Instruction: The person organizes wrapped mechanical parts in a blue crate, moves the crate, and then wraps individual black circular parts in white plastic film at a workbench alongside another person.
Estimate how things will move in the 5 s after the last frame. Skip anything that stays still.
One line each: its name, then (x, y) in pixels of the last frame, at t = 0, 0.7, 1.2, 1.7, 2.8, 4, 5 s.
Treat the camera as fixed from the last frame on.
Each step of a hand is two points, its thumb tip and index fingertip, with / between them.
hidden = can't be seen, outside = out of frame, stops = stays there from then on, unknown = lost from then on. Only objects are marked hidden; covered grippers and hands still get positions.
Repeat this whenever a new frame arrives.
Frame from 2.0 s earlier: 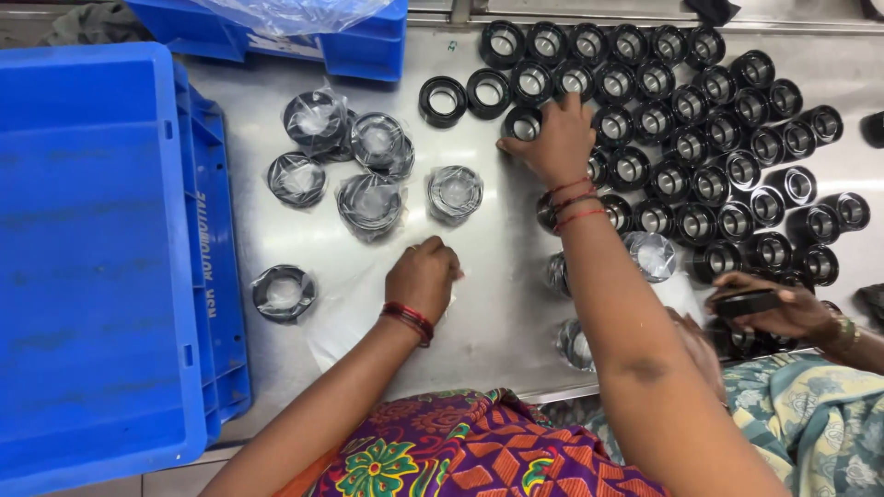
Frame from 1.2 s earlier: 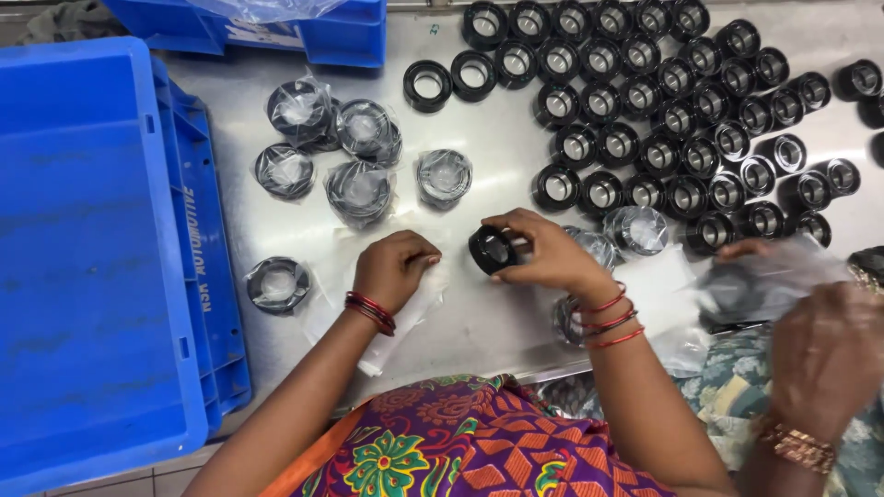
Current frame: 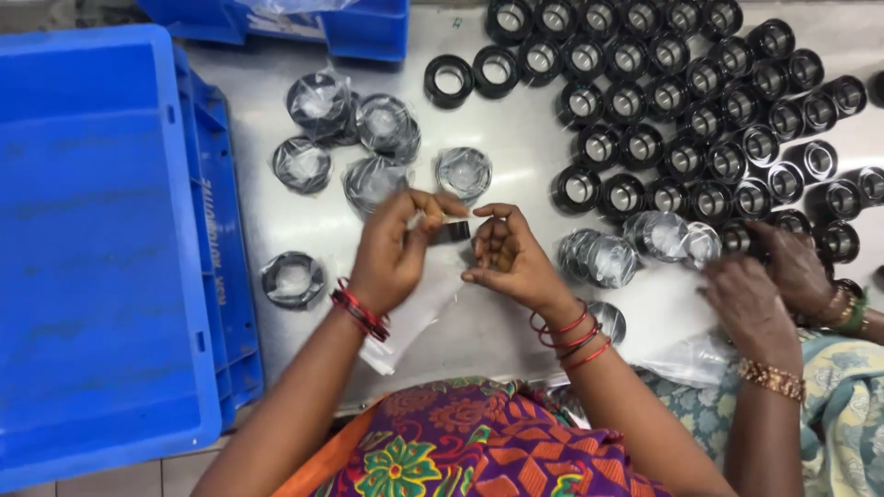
black ring part: (453, 232) (463, 235) (469, 237) (415, 231) (412, 150) stops
black ring part: (447, 80) (447, 80) (447, 80) (447, 80) (447, 80) (472, 249) (432, 234)
small clear plastic bag: (442, 248) (480, 231) (476, 248) (465, 246) (444, 162) hidden hidden
small clear plastic bag: hidden hidden hidden hidden hidden (425, 273) (436, 245)
left hand: (437, 214)/(438, 219) (472, 214)/(474, 213) (453, 264)/(452, 255) (463, 219)/(459, 220) (401, 264)/(404, 247) (437, 263)/(435, 257) (416, 202)/(420, 205)
right hand: (467, 274)/(477, 208) (447, 263)/(455, 212) (471, 248)/(473, 247) (455, 286)/(467, 218) (439, 208)/(462, 136) (488, 276)/(468, 224) (458, 257)/(470, 231)

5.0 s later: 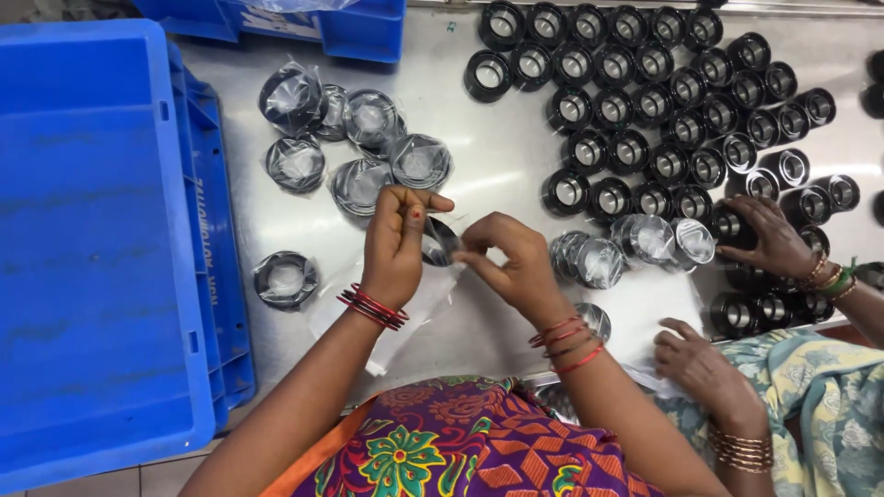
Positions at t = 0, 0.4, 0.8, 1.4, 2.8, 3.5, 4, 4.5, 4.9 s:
black ring part: (439, 242) (449, 246) (482, 248) (487, 189) (499, 177) stops
black ring part: (565, 192) (565, 192) (565, 192) (565, 192) (460, 246) (451, 231) (466, 236) (500, 234) (481, 228)
small clear plastic bag: (439, 251) (457, 246) (495, 250) (488, 188) (500, 176) stops
small clear plastic bag: hidden hidden hidden hidden (449, 272) (449, 245) (468, 248) (504, 234) (481, 232)
left hand: (419, 207)/(422, 210) (447, 207)/(445, 205) (473, 274)/(471, 264) (427, 263)/(425, 257) (438, 252)/(448, 240) (435, 218)/(441, 218) (445, 198)/(448, 198) (492, 213)/(487, 211) (467, 254)/(463, 244)
right hand: (460, 263)/(473, 237) (498, 251)/(495, 248) (462, 252)/(462, 232) (488, 230)/(497, 186) (448, 261)/(449, 240) (455, 257)/(473, 193) (496, 256)/(500, 255) (527, 269)/(541, 198) (465, 233)/(469, 229)

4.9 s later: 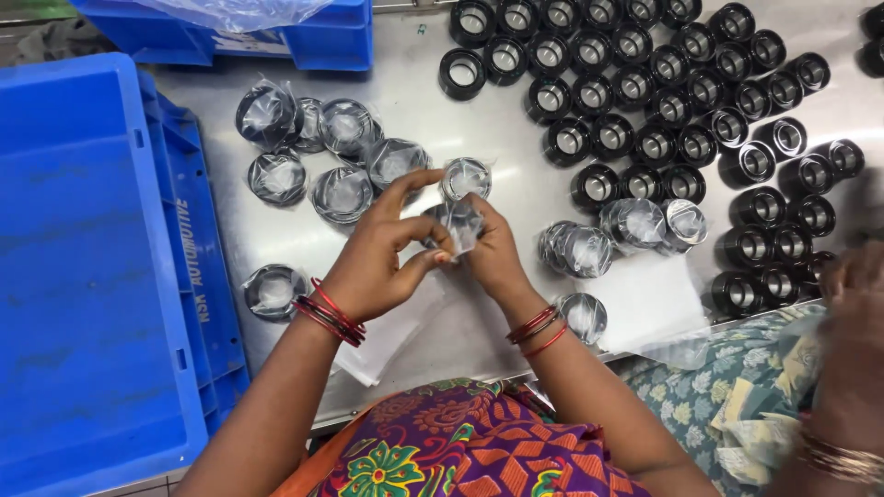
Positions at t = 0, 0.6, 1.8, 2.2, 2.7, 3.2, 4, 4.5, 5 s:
black ring part: (398, 164) (398, 164) (398, 164) (398, 164) (398, 164) (398, 164) (421, 160) (428, 159) (384, 199)
black ring part: (453, 225) (463, 178) (464, 178) (464, 178) (464, 178) (464, 178) (464, 178) hidden hidden
black ring part: (568, 141) (568, 141) (491, 235) (459, 263) (445, 250) (423, 229) (491, 158) (465, 178) (472, 204)
stack of wrapped black rings: (398, 167) (398, 167) (398, 167) (398, 167) (398, 167) (398, 167) (423, 164) (430, 163) (414, 196)
small clear plastic bag: (457, 229) (464, 177) (464, 177) (464, 177) (464, 177) (464, 177) (464, 177) hidden hidden
small clear plastic bag: hidden hidden (433, 261) (443, 259) (462, 243) (481, 231) (497, 149) (471, 171) (483, 185)
left hand: (446, 252)/(442, 242) (405, 269)/(410, 259) (442, 237)/(442, 239) (445, 243)/(447, 235) (444, 230)/(450, 217) (469, 197)/(473, 177) (421, 192)/(438, 148) (414, 194)/(439, 135) (439, 225)/(399, 144)
right hand: (448, 229)/(453, 225) (480, 197)/(478, 173) (508, 259)/(500, 200) (471, 246)/(474, 226) (453, 238)/(461, 213) (474, 258)/(471, 181) (508, 169)/(505, 155) (467, 206)/(455, 146) (447, 230)/(455, 151)

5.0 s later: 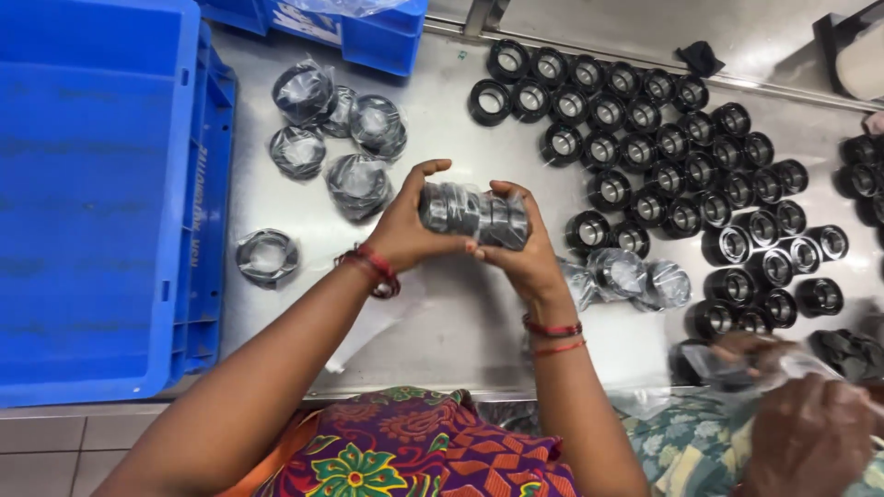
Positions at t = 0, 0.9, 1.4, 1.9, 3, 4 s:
black ring part: (435, 207) (245, 358) (212, 373) hidden (127, 341) (127, 341)
black ring part: (515, 222) (314, 344) (240, 363) hidden (171, 322) hidden
stack of wrapped black rings: (460, 211) (280, 349) (217, 369) (201, 348) (148, 339) (148, 339)
stack of wrapped black rings: (304, 92) (304, 92) (304, 92) (304, 92) (441, 100) (307, 198)
stack of wrapped black rings: (359, 186) (359, 186) (359, 186) (359, 186) (496, 185) (416, 178)
left hand: (466, 247)/(447, 171) (289, 298)/(301, 300) (276, 311)/(279, 306) (249, 353)/(259, 299) (435, 153)/(444, 87) (383, 199)/(377, 134)
right hand: (473, 252)/(493, 188) (298, 304)/(279, 298) (249, 281)/(253, 270) (249, 324)/(256, 258) (493, 219)/(472, 174) (391, 223)/(414, 137)

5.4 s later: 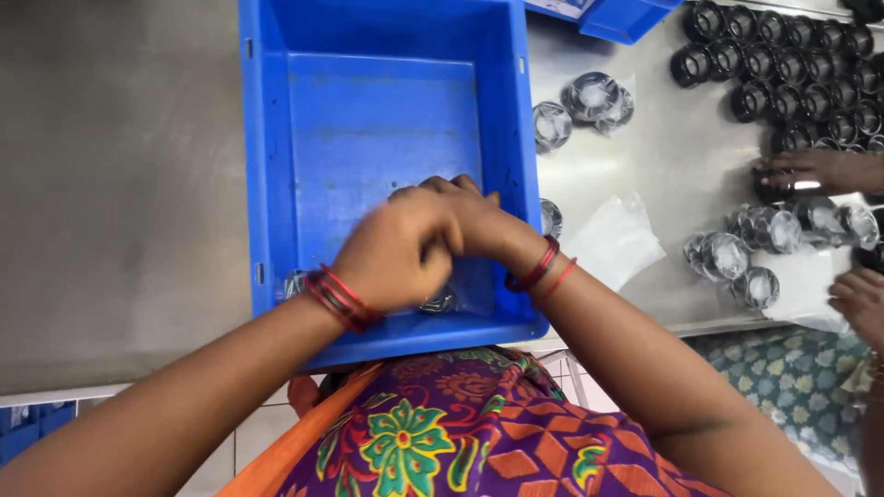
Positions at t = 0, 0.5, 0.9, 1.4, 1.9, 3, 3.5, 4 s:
stack of wrapped black rings: hidden (413, 217) (413, 216) (411, 217) (419, 218) (434, 260) (432, 263) (413, 282)
stack of wrapped black rings: hidden hidden (458, 240) (458, 242) (457, 245) (470, 247) (471, 251) (447, 280)
wrapped black ring: (550, 220) (550, 220) (550, 220) (550, 220) (550, 220) (550, 220) (545, 180) (479, 250)
left hand: (435, 251)/(445, 240) (461, 303)/(441, 289) (461, 284)/(464, 280) (442, 289)/(449, 278) (405, 304)/(400, 262) (477, 277)/(475, 220) (478, 288)/(464, 241) (462, 296)/(458, 244)
right hand: (411, 233)/(397, 198) (403, 231)/(396, 200) (402, 227)/(395, 197) (400, 229)/(395, 200) (410, 226)/(404, 198) (560, 215)/(534, 175) (532, 199)/(539, 159) (507, 268)/(472, 207)

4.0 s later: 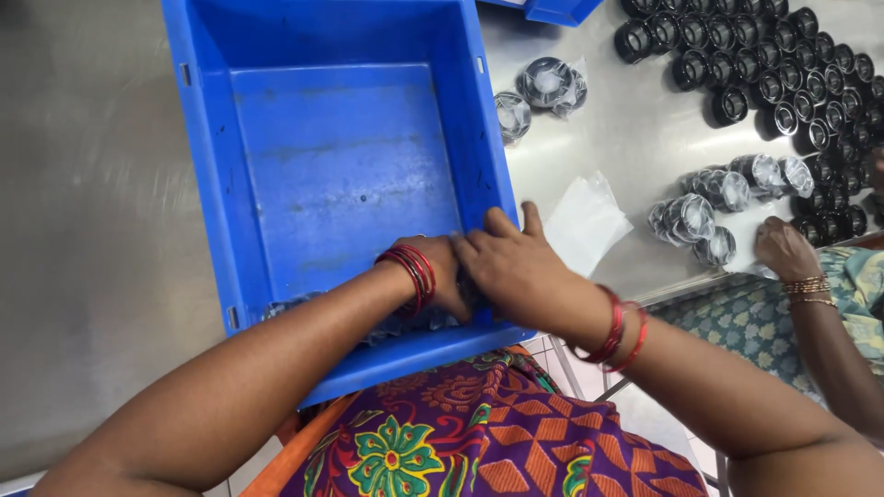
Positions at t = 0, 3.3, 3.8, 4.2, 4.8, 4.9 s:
large blue plastic crate: (345, 186) (376, 217) (459, 229) (549, 245) stops
stack of wrapped black rings: (407, 320) (473, 297) (473, 297) (473, 297) hidden hidden
stack of wrapped black rings: (442, 315) (456, 295) stops
stack of wrapped black rings: (685, 220) (685, 220) (685, 220) (685, 220) (637, 240) (634, 234)
stack of wrapped black rings: (725, 191) (725, 191) (725, 191) (725, 191) (681, 205) (668, 207)
right hand: (500, 296)/(455, 240) (496, 293)/(483, 239) (506, 287)/(500, 242) (596, 277)/(578, 271) (679, 234)/(676, 181) (663, 234)/(655, 186)

